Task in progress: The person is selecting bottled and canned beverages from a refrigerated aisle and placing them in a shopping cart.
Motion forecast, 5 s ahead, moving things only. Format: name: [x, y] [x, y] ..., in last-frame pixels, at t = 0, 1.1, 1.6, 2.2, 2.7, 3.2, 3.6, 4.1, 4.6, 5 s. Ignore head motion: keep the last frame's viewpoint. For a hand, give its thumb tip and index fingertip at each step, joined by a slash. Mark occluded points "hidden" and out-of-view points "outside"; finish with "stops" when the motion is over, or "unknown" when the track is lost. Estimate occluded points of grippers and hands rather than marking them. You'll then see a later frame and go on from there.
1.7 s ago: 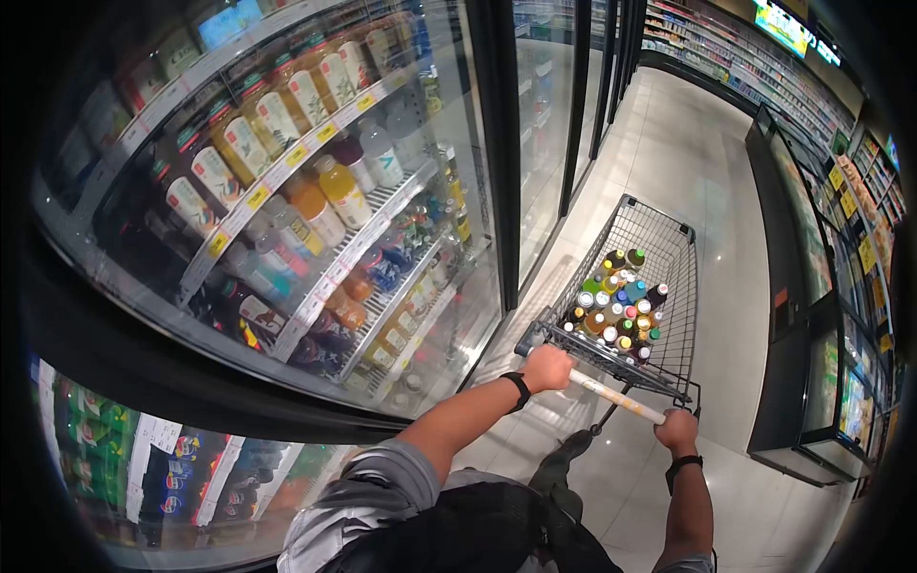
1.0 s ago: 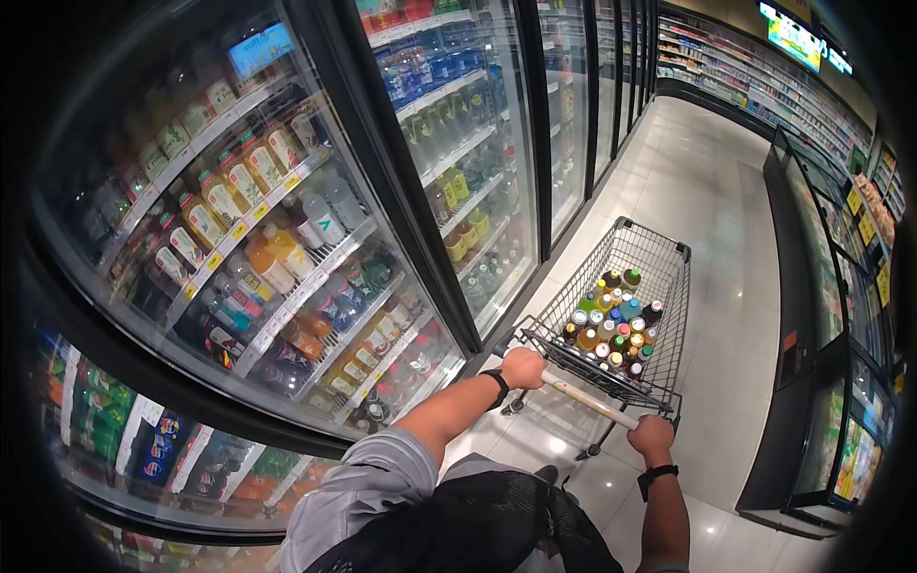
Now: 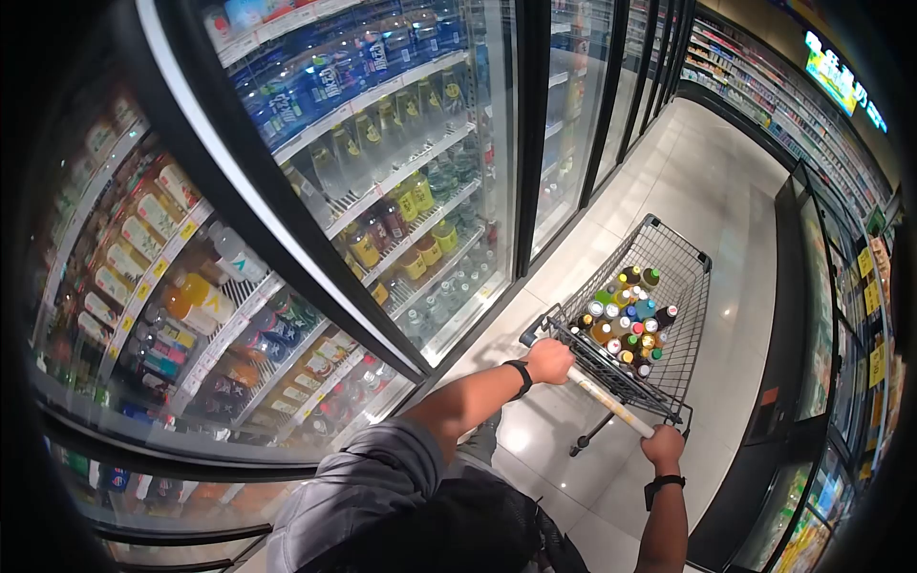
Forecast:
wire shopping cart: [630, 318] [668, 223] [699, 202] [712, 178] [700, 158] [690, 142] [687, 136] [694, 130] [710, 126] [718, 123]
left hand: [558, 370]/[557, 363] [623, 261]/[619, 257] [662, 233]/[660, 229] [677, 202]/[674, 197] [674, 181]/[673, 179] [661, 155]/[661, 155] [666, 146]/[664, 147] [676, 142]/[674, 142] [697, 139]/[694, 138] [700, 134]/[698, 133]
right hand: [649, 436]/[650, 433] [696, 321]/[697, 323] [727, 281]/[727, 281] [736, 243]/[735, 245] [730, 222]/[731, 224] [714, 200]/[716, 202] [716, 193]/[718, 195] [724, 183]/[725, 185] [739, 173]/[739, 174] [742, 164]/[741, 165]

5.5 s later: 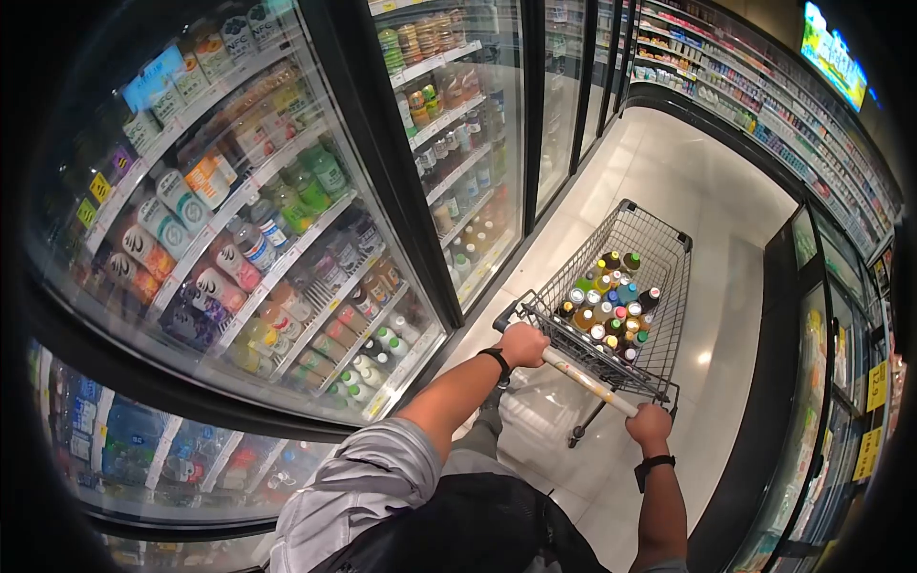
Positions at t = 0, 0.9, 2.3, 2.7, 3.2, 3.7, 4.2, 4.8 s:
wire shopping cart: [613, 302] [616, 208] [678, 163] [673, 143] [661, 124] [660, 109] [671, 102] [682, 93]
left hand: [538, 354]/[534, 345] [562, 243]/[561, 241] [645, 190]/[643, 188] [645, 165]/[642, 162] [640, 142]/[638, 140] [640, 126]/[638, 125] [654, 117]/[652, 116] [666, 109]/[663, 107]
right hand: [636, 413]/[638, 410] [645, 307]/[649, 308] [711, 226]/[711, 227] [706, 198]/[706, 200] [697, 174]/[699, 176] [693, 156]/[696, 157] [702, 142]/[703, 144] [709, 127]/[709, 128]

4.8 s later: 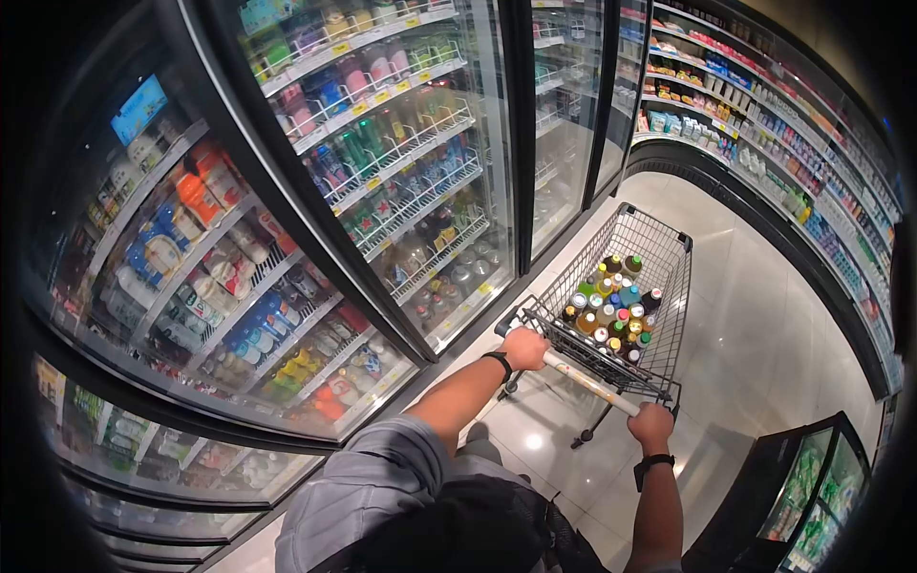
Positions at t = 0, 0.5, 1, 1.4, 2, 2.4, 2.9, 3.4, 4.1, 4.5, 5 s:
wire shopping cart: [616, 304] [631, 258] [622, 221] [626, 204] [651, 185] [677, 172] [692, 161] [684, 153] [679, 162] [690, 164] [708, 177]
left hand: [538, 358]/[537, 349] [568, 309]/[566, 303] [574, 279]/[573, 273] [579, 246]/[579, 242] [617, 220]/[615, 215] [645, 202]/[643, 199] [659, 185]/[657, 182] [660, 178]/[659, 175] [672, 192]/[670, 190] [675, 192]/[672, 190] [701, 216]/[698, 214]
right hand: [637, 414]/[639, 411] [659, 362]/[661, 361] [660, 333]/[663, 334] [659, 304]/[663, 305] [690, 268]/[693, 268] [712, 242]/[713, 243] [721, 220]/[722, 222] [718, 211]/[720, 213] [729, 227]/[733, 225] [730, 222]/[734, 221] [751, 234]/[750, 234]

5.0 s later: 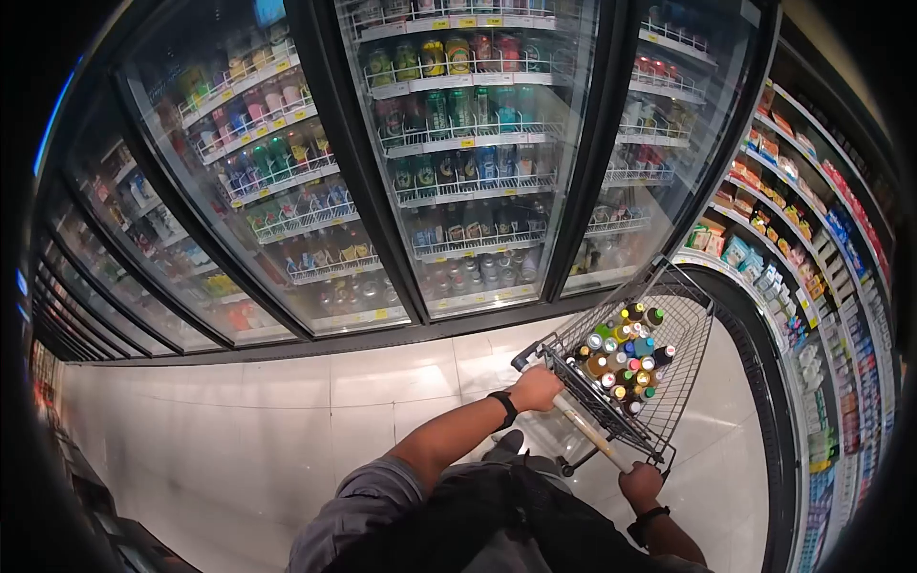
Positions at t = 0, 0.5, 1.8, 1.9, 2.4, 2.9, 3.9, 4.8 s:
wire shopping cart: [628, 355] [600, 427] [454, 408] [448, 411] [420, 419] [366, 409] [269, 319] [253, 316]
black-framed glass fridge door: [467, 140] [467, 140] [467, 140] [467, 140] [467, 140] [467, 140] [467, 140] [488, 136]
left hand: [546, 396]/[548, 391] [516, 483]/[512, 476] [502, 569]/[493, 566] [497, 571]/[490, 567] [485, 569]/[482, 559] [465, 507]/[450, 510] [342, 378]/[334, 383] [344, 298]/[340, 301]
right hand: [626, 471]/[631, 469] [616, 522]/[622, 520] [596, 511]/[602, 502] [592, 509]/[598, 499] [564, 475]/[564, 468] [489, 393]/[483, 388] [342, 297]/[340, 296] [372, 182]/[388, 188]

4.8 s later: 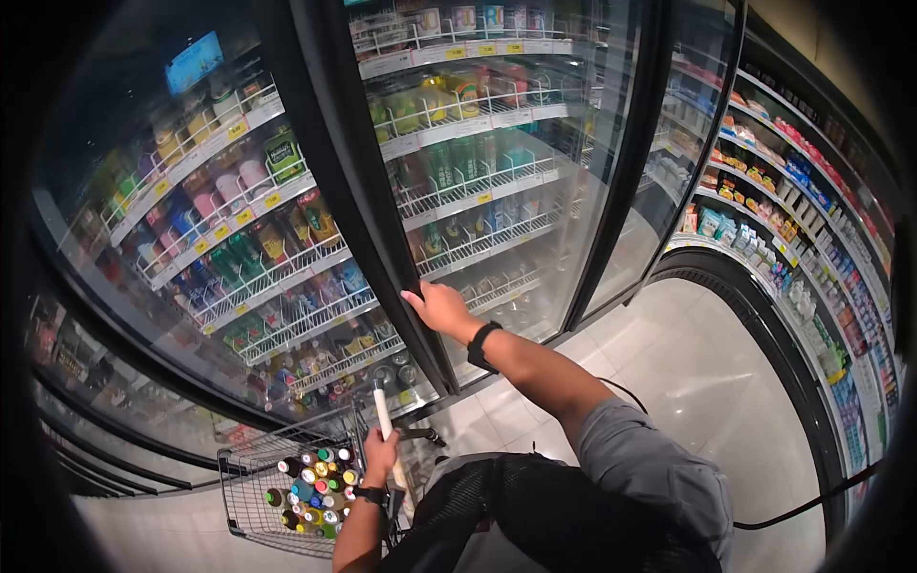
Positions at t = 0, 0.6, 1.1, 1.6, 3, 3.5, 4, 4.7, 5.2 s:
wire shopping cart: [304, 490] [383, 555] [327, 504] stops
black-framed glass fridge door: [487, 186] [478, 190] [679, 228] [738, 234] [688, 186] [509, 168] [488, 183] [563, 219] [563, 219]
teal Tsingtao beer can: hidden hidden [527, 141] [527, 141] [544, 364] [422, 452] [411, 424] [630, 272] [707, 284]
left hand: [397, 425]/[389, 429] [419, 498]/[401, 496] [555, 370]/[544, 352] [533, 140]/[523, 119] [553, 338]/[540, 311] [406, 425]/[392, 417] [379, 387]/[379, 381] [664, 295]/[625, 190] [723, 286]/[662, 197]
right hand: [406, 290]/[425, 290] [461, 355]/[472, 352] [664, 422]/[650, 405] [721, 415]/[720, 393] [615, 427]/[618, 412] [455, 362]/[468, 357] [417, 313]/[432, 314] [671, 328]/[622, 282] [759, 333]/[711, 306]

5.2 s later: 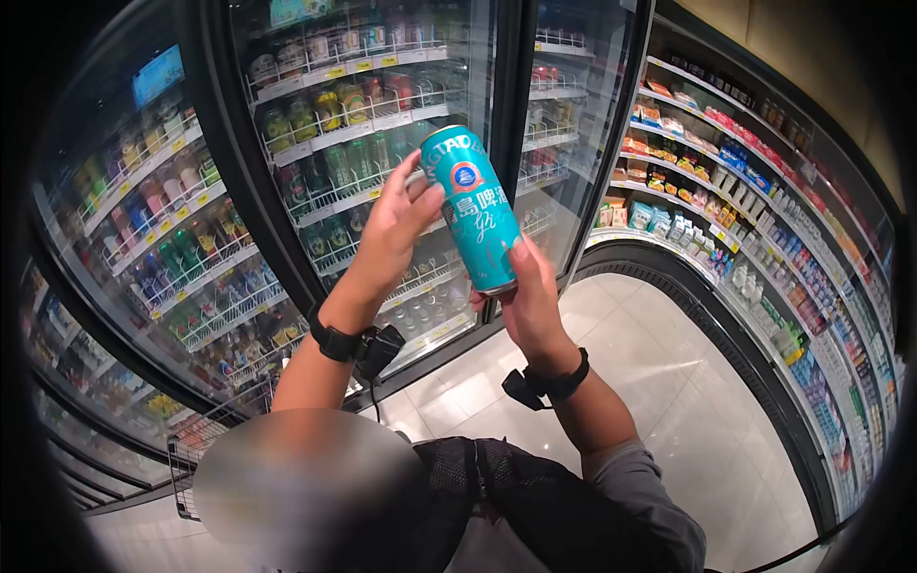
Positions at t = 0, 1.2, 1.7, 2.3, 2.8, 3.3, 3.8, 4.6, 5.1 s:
teal Tsingtao beer can: [474, 209] [462, 228] [466, 231] [439, 251] [419, 272] [405, 273] [397, 272] [428, 294] [459, 304]
left hand: [438, 191]/[411, 142] [497, 293]/[449, 177] [492, 278]/[430, 180] [456, 239]/[446, 207] [350, 216]/[449, 218] [350, 209]/[427, 224] [347, 215]/[419, 215] [390, 300]/[439, 227] [445, 339]/[464, 237]
right hand: [519, 239]/[482, 229] [441, 301]/[505, 227] [446, 315]/[500, 233] [434, 317]/[476, 252] [409, 356]/[428, 320] [420, 346]/[409, 332] [414, 351]/[407, 339] [421, 363]/[450, 298] [433, 368]/[452, 305]

